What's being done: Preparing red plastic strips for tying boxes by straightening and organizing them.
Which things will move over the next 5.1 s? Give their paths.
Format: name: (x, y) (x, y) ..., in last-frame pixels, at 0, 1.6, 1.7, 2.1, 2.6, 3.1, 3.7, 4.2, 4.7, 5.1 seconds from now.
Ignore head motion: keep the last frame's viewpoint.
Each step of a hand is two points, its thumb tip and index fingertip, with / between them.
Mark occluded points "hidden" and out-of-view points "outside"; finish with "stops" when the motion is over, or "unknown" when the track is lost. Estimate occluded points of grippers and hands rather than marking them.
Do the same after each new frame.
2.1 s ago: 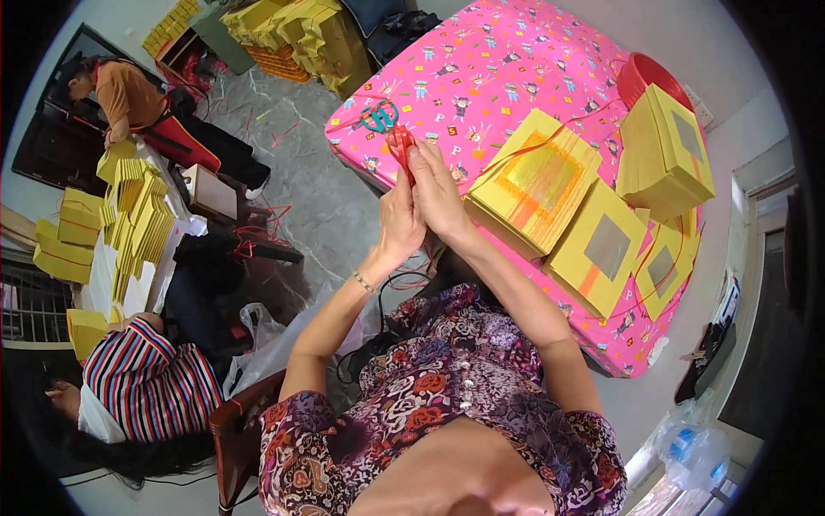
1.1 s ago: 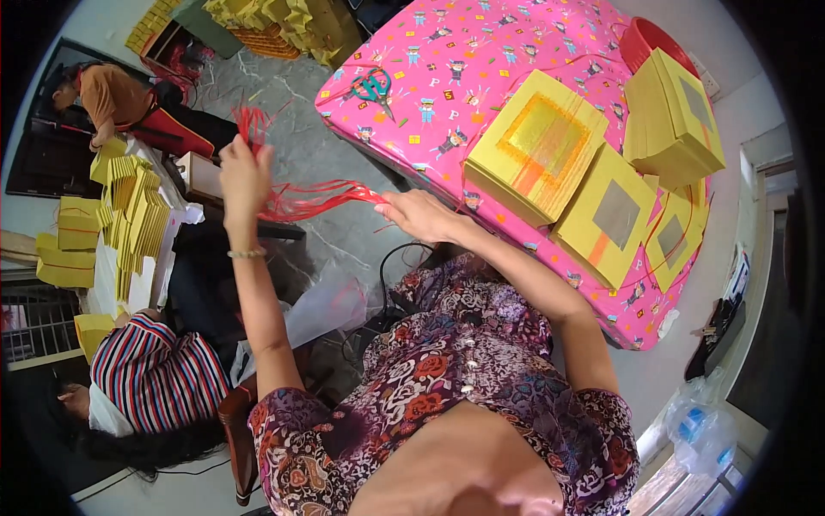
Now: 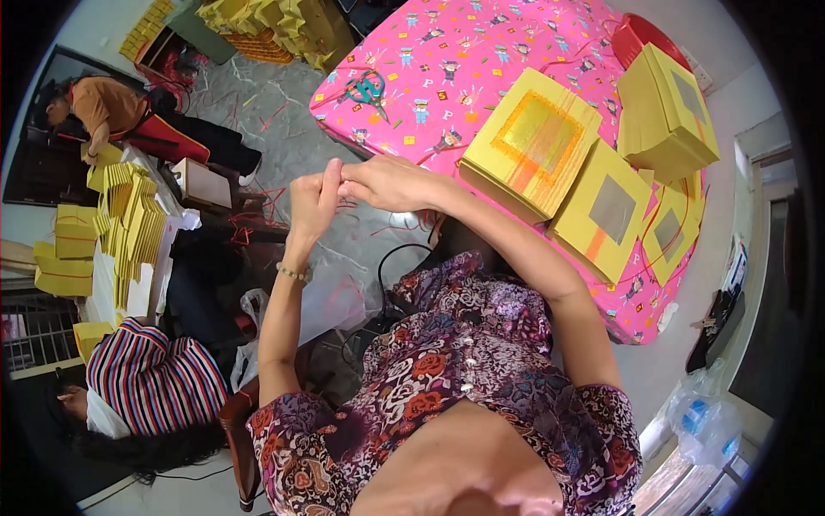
bundle of red plastic strips: (342, 191) (348, 169) (348, 167) (376, 188) (360, 211) (420, 101) (299, 173) (346, 194) (309, 171) (332, 179)
left hand: (333, 166)/(336, 191) (327, 156)/(322, 182) (318, 155)/(313, 183) (373, 145)/(376, 143) (393, 148)/(396, 170) (430, 128)/(431, 115) (155, 112)/(186, 123) (342, 165)/(325, 125) (232, 153)/(247, 174) (285, 152)/(292, 135)
right hand: (342, 190)/(353, 185) (383, 168)/(396, 162) (390, 160)/(405, 155) (403, 167)/(409, 159) (455, 107)/(463, 100) (429, 90)/(412, 93) (349, 236)/(346, 230) (371, 201)/(380, 198) (373, 191)/(387, 188) (363, 186)/(376, 183)

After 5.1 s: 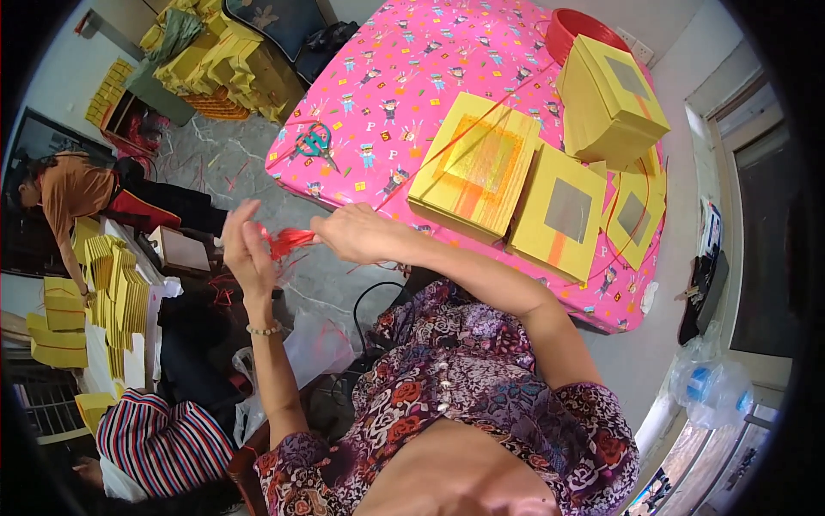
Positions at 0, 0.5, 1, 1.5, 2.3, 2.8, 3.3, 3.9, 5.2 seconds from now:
bundle of red plastic strips: (290, 239) (313, 262) (266, 236) (261, 232) (316, 245) (296, 231) (343, 266) (330, 265) (250, 256)
left hand: (244, 221)/(247, 204) (291, 214)/(293, 244) (205, 223)/(213, 222) (197, 231)/(216, 258) (300, 209)/(320, 212) (244, 229)/(252, 258) (334, 205)/(358, 223) (319, 196)/(335, 212) (132, 230)/(148, 227)
right hand: (319, 240)/(332, 235) (316, 242)/(328, 237) (306, 234)/(324, 228) (325, 228)/(344, 224) (334, 241)/(341, 236) (354, 221)/(368, 214) (348, 247)/(359, 237) (369, 165)/(373, 164) (331, 280)/(337, 277)

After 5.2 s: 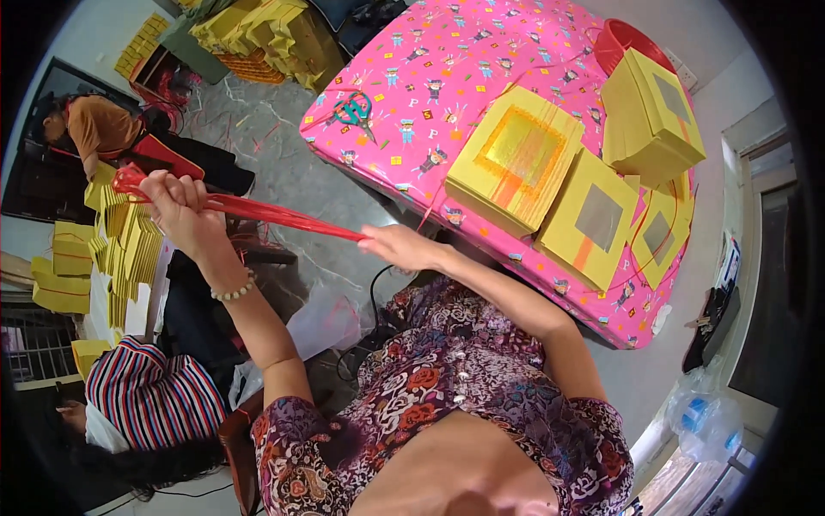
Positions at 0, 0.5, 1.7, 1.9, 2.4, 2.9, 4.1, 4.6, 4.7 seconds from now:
bundle of red plastic strips: (277, 215) (352, 225) (300, 213) (317, 219) (324, 226) (344, 232) (343, 219) (360, 231) (366, 210)
left hand: (155, 175)/(173, 174) (349, 204)/(348, 204) (242, 207)/(248, 225) (256, 207)/(261, 203) (287, 211)/(293, 231) (324, 203)/(330, 214) (328, 207)/(332, 216) (366, 219)/(374, 233) (365, 213)/(375, 226)
right hand: (357, 251)/(363, 249) (345, 230)/(359, 225) (371, 216)/(384, 209) (363, 221)/(377, 215) (356, 232)/(367, 224) (352, 219)/(359, 213) (383, 212)/(385, 206) (370, 220)/(381, 201) (371, 212)/(385, 186)

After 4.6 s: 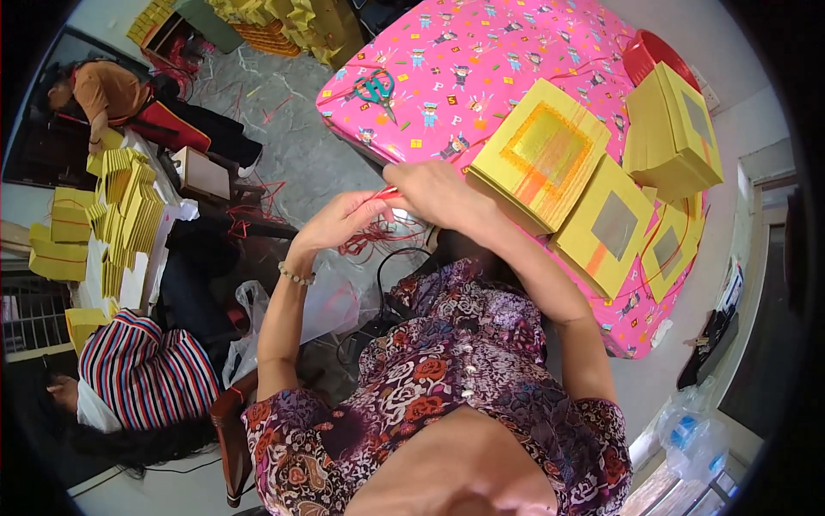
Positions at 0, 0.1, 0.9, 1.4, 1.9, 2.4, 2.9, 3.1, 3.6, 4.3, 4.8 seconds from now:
bundle of red plastic strips: (376, 213) (385, 192) (397, 145) (345, 186) (271, 203) (313, 221) (361, 204) (326, 191) (334, 201) (320, 194) (327, 201)
left hand: (384, 201)/(390, 216) (384, 194)/(392, 208) (405, 156)/(407, 140) (253, 106)/(288, 133) (75, 215)/(110, 235) (257, 155)/(243, 143) (357, 177)/(345, 191) (288, 163)/(288, 186) (325, 177)/(331, 177) (263, 165)/(267, 165) (299, 170)/(303, 190)
right hand: (388, 202)/(401, 184) (391, 194)/(407, 169) (407, 133)/(395, 135) (341, 213)/(345, 181) (353, 209)/(351, 195) (375, 222)/(378, 214) (362, 205)/(370, 205) (360, 210)/(370, 205) (350, 213)/(366, 211) (375, 213)/(390, 213) (346, 207)/(357, 197)

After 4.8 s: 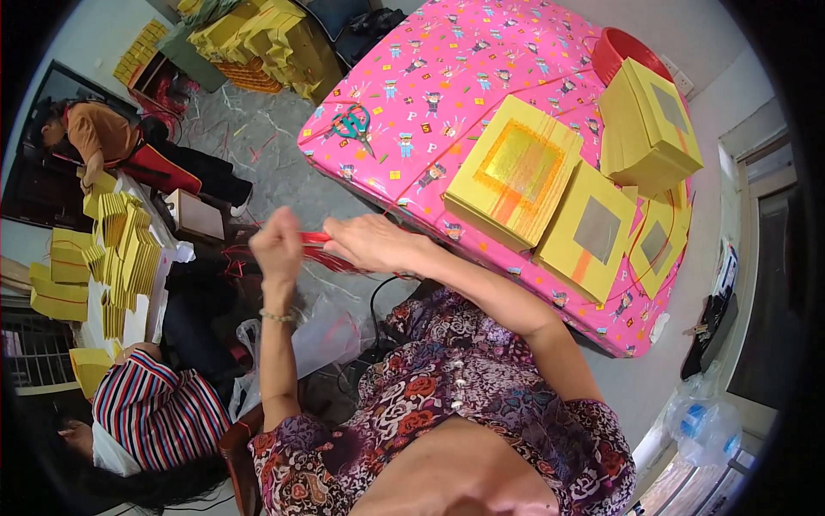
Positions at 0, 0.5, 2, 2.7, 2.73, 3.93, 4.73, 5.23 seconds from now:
bundle of red plastic strips: (313, 240) (310, 240) (352, 224) (367, 218) (359, 217) (271, 250) (286, 210) (350, 244)
left hand: (284, 212)/(290, 230) (278, 212)/(287, 205) (336, 195)/(369, 235) (353, 186)/(366, 185) (337, 183)/(352, 185) (125, 183)/(137, 191) (190, 192)/(199, 203) (345, 210)/(342, 234)
right hand: (332, 243)/(341, 233) (348, 230)/(349, 223) (421, 172)/(435, 169) (381, 200)/(367, 182) (374, 213)/(365, 185) (385, 267)/(396, 261) (392, 231)/(406, 226) (348, 239)/(366, 229)

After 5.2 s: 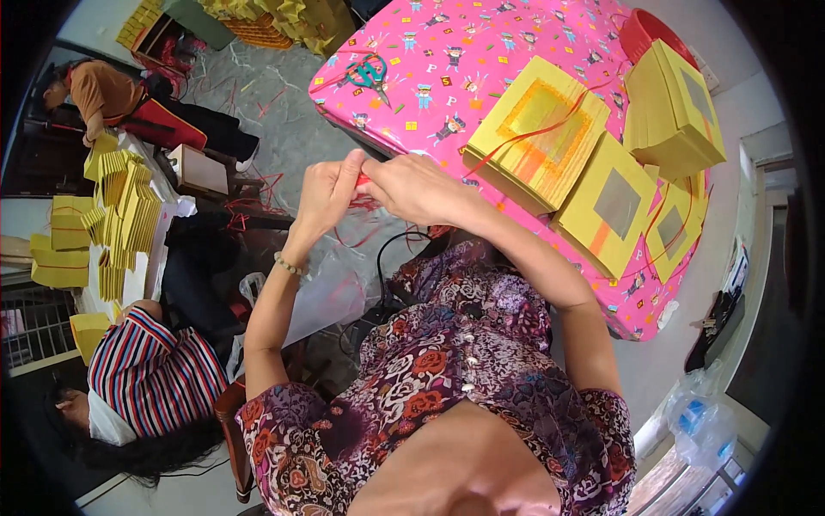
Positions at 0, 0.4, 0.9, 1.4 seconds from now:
bundle of red plastic strips: (362, 193) (314, 157) (381, 211) (377, 172)
left hand: (359, 157)/(353, 183) (227, 149)/(238, 176) (376, 156)/(378, 173) (321, 136)/(328, 131)
right hand: (361, 187)/(380, 178) (415, 176)/(427, 171) (387, 193)/(398, 183) (449, 169)/(455, 160)

